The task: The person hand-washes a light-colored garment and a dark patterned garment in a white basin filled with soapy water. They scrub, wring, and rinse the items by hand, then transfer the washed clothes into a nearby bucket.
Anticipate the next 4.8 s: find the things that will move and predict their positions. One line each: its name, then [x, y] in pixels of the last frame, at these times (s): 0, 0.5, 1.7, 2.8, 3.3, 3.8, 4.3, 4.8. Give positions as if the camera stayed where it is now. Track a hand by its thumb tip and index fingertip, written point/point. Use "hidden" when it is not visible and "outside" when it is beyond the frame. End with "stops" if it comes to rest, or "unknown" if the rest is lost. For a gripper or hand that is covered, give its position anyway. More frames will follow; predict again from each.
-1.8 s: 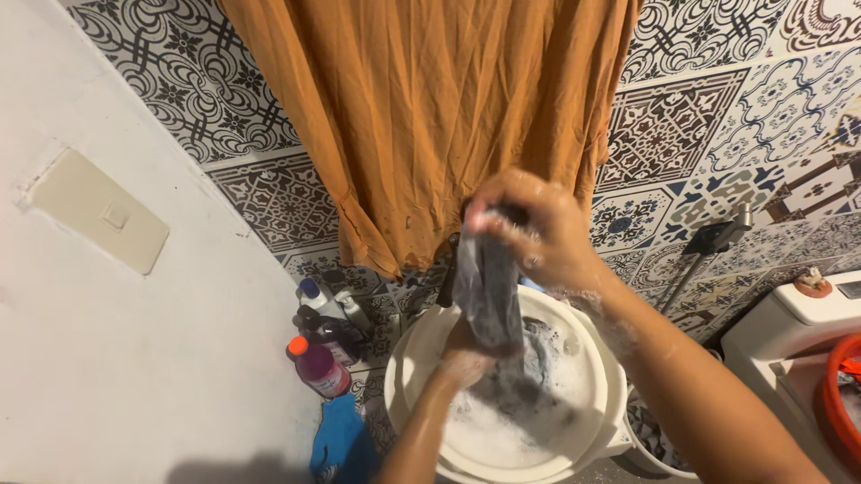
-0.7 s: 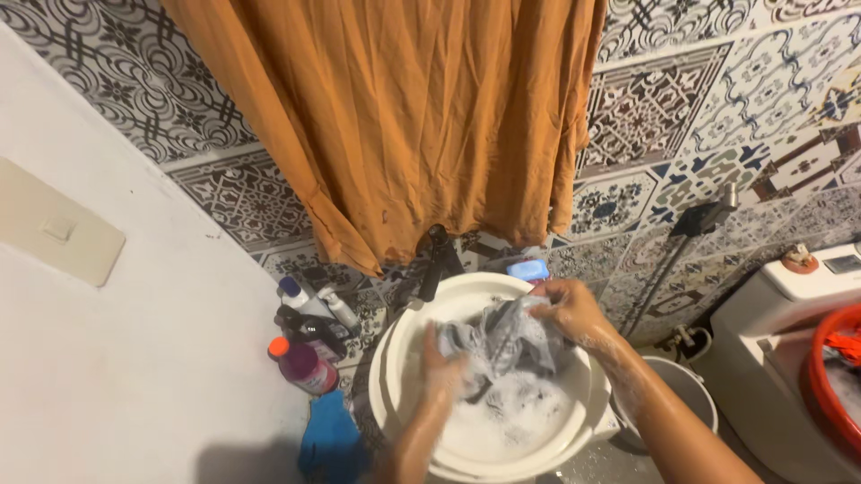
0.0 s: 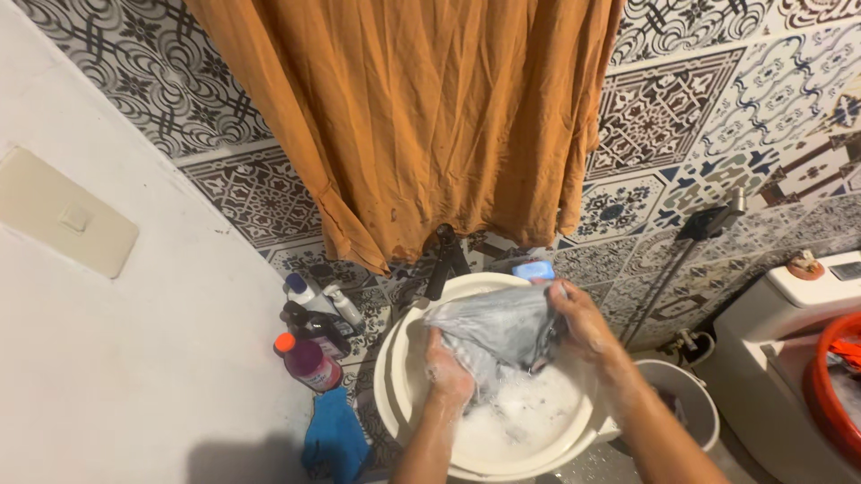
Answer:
light gray garment: [495, 331] [503, 332] [496, 337] [479, 326] [508, 349] [508, 332] [503, 358] [492, 342]
left hand: [449, 315]/[465, 300] [479, 316]/[499, 313] [454, 313]/[475, 300] [475, 338]/[478, 294] [473, 330]/[494, 318] [468, 309]/[497, 309] [494, 333]/[499, 332] [466, 366]/[449, 353]
right hand: [544, 298]/[541, 291] [495, 291]/[496, 310] [528, 302]/[525, 302] [519, 339]/[530, 307] [523, 321]/[518, 309] [477, 330]/[476, 324] [496, 297]/[506, 299] [541, 341]/[530, 317]

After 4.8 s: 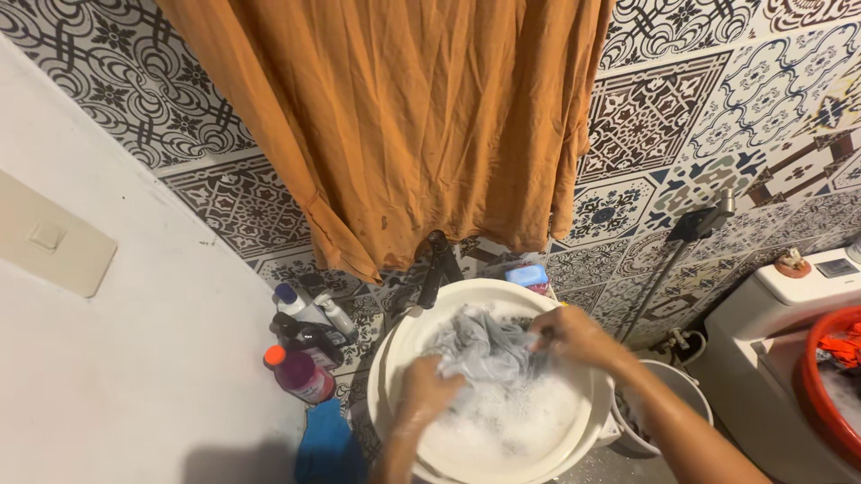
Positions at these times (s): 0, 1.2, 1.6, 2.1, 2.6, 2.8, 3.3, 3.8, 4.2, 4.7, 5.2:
light gray garment: [487, 350] [495, 354] [495, 330] [569, 277] [540, 287] [495, 304] [506, 344] [503, 353] [491, 352] [510, 368] [495, 367]
left hand: [461, 375]/[443, 361] [477, 365]/[461, 361] [523, 389]/[461, 316] [448, 290]/[444, 269] [532, 282]/[533, 243] [480, 305]/[477, 274] [487, 336]/[481, 320] [475, 329]/[472, 313] [492, 318]/[499, 318] [539, 346]/[533, 332] [528, 346]/[519, 326]
right hand: [536, 347]/[524, 322] [508, 318]/[512, 300] [517, 326]/[505, 307] [699, 233]/[698, 215] [506, 348]/[556, 287] [522, 304]/[572, 276] [508, 342]/[526, 309] [515, 340]/[521, 314] [498, 395]/[503, 377] [478, 436]/[464, 418] [462, 417]/[459, 402]

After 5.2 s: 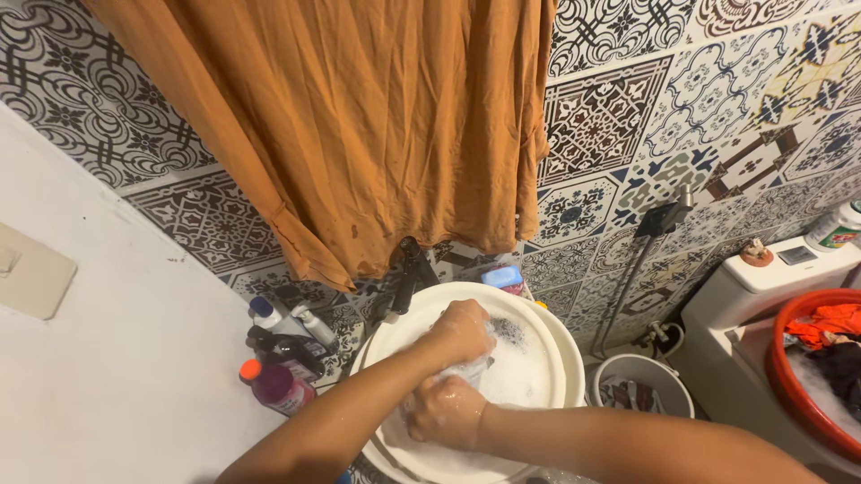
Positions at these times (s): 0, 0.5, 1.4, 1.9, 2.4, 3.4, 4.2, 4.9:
light gray garment: [465, 366] [468, 355] [677, 325] [618, 397] stops
dark red patterned garment: hidden hidden hidden [454, 362] [435, 344] [432, 381] [443, 338] [445, 336]
left hand: [490, 341]/[481, 323] [482, 333]/[477, 322] [464, 420]/[450, 380] [429, 365]/[433, 334] [404, 342]/[409, 305] [416, 404]/[412, 381] [344, 370]/[340, 356] [422, 347]/[432, 330]
right hand: [429, 416]/[425, 402] [427, 414]/[419, 395] [718, 298]/[724, 306] [626, 319]/[629, 312] [478, 332]/[463, 316] [448, 387]/[449, 365] [526, 253]/[519, 266] [481, 274]/[466, 287]

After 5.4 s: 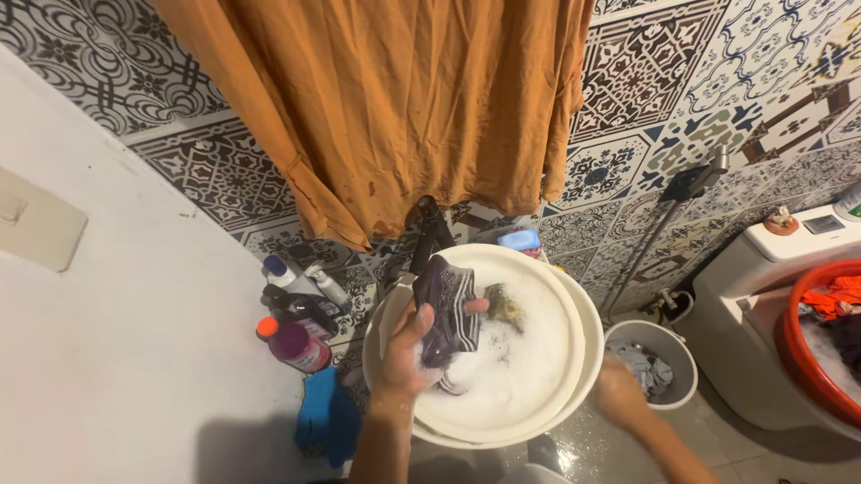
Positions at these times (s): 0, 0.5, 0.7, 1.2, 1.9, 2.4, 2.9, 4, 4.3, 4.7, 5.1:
dark red patterned garment: [445, 312] [427, 306] [436, 307] [461, 305] [477, 314] [477, 315] [470, 321] [456, 305] [475, 328] [486, 320] [475, 335]
left hand: [425, 307]/[441, 276] [382, 286]/[432, 262] [420, 280]/[449, 277] [411, 299]/[422, 281] [446, 269]/[459, 268] [429, 300]/[428, 281] [456, 295]/[471, 284] [374, 297]/[394, 285] [459, 293]/[481, 288] [466, 275]/[478, 281] [461, 281]/[471, 289]
right hand: [594, 376]/[587, 357] [596, 401]/[586, 386] [611, 342]/[623, 314] [488, 269]/[496, 280] [480, 319]/[463, 306] [530, 260]/[513, 265] [453, 311]/[452, 295] [490, 286]/[485, 268] [473, 287]/[475, 286] [476, 273]/[470, 287] [477, 286]/[473, 304]

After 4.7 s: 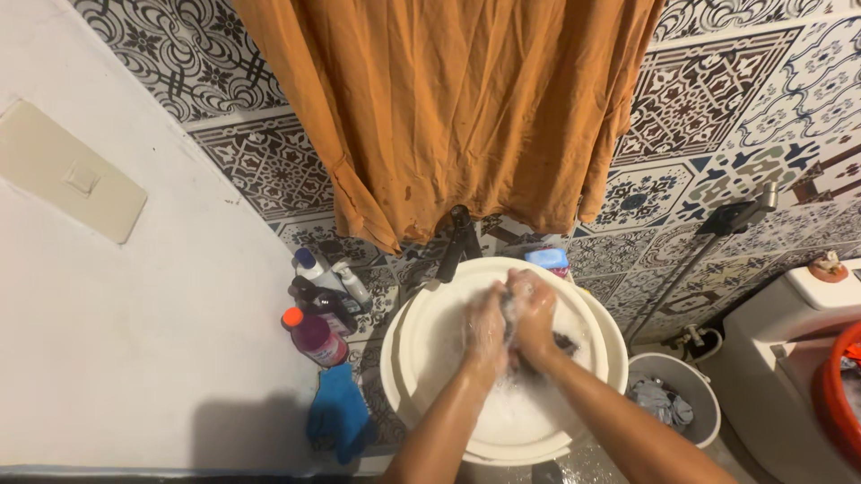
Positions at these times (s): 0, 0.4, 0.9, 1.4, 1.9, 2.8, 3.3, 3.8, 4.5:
dark red patterned garment: [510, 331] [496, 345] [499, 342] [493, 331] [480, 325] [521, 280] [518, 308] [498, 341] [476, 328]
left hand: [493, 284]/[504, 291] [487, 289]/[495, 299] [505, 311]/[507, 308] [469, 298]/[473, 290] [473, 292]/[495, 290] [521, 187]/[501, 173] [516, 253]/[489, 197] [485, 368]/[471, 329] [475, 293]/[489, 291]
right hand: [505, 283]/[497, 297] [504, 296]/[497, 313] [509, 291]/[521, 308] [515, 352]/[505, 333] [492, 307]/[495, 305] [601, 209]/[585, 232] [602, 284]/[594, 265] [512, 314]/[516, 299] [483, 303]/[487, 305]

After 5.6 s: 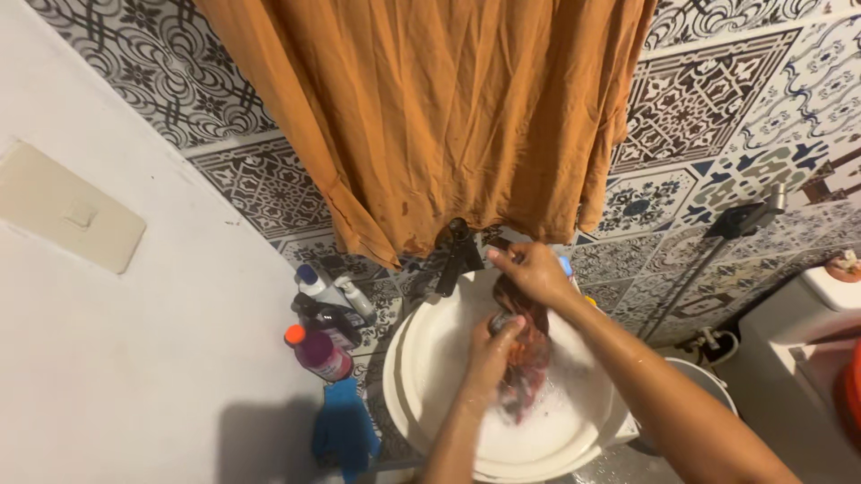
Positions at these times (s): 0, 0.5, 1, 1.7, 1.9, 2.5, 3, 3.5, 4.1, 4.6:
dark red patterned garment: [522, 342] [492, 361] [499, 360] [518, 352] [514, 362] [502, 345] [500, 360] [490, 353] [494, 344] [491, 325]
left hand: [524, 325]/[515, 320] [447, 331]/[457, 329] [479, 319]/[491, 311] [489, 315]/[517, 325] [519, 346]/[508, 339] [455, 326]/[473, 320] [482, 301]/[495, 292] [467, 310]/[479, 310] [475, 318]/[488, 314] [448, 305]/[455, 300]
right hand: [494, 253]/[510, 273] [520, 352]/[509, 326] [490, 314]/[490, 316] [496, 266]/[510, 285] [489, 293]/[507, 305] [547, 292]/[535, 304] [495, 276]/[490, 296] [514, 273]/[522, 281] [476, 402]/[474, 404] [562, 307]/[558, 305]

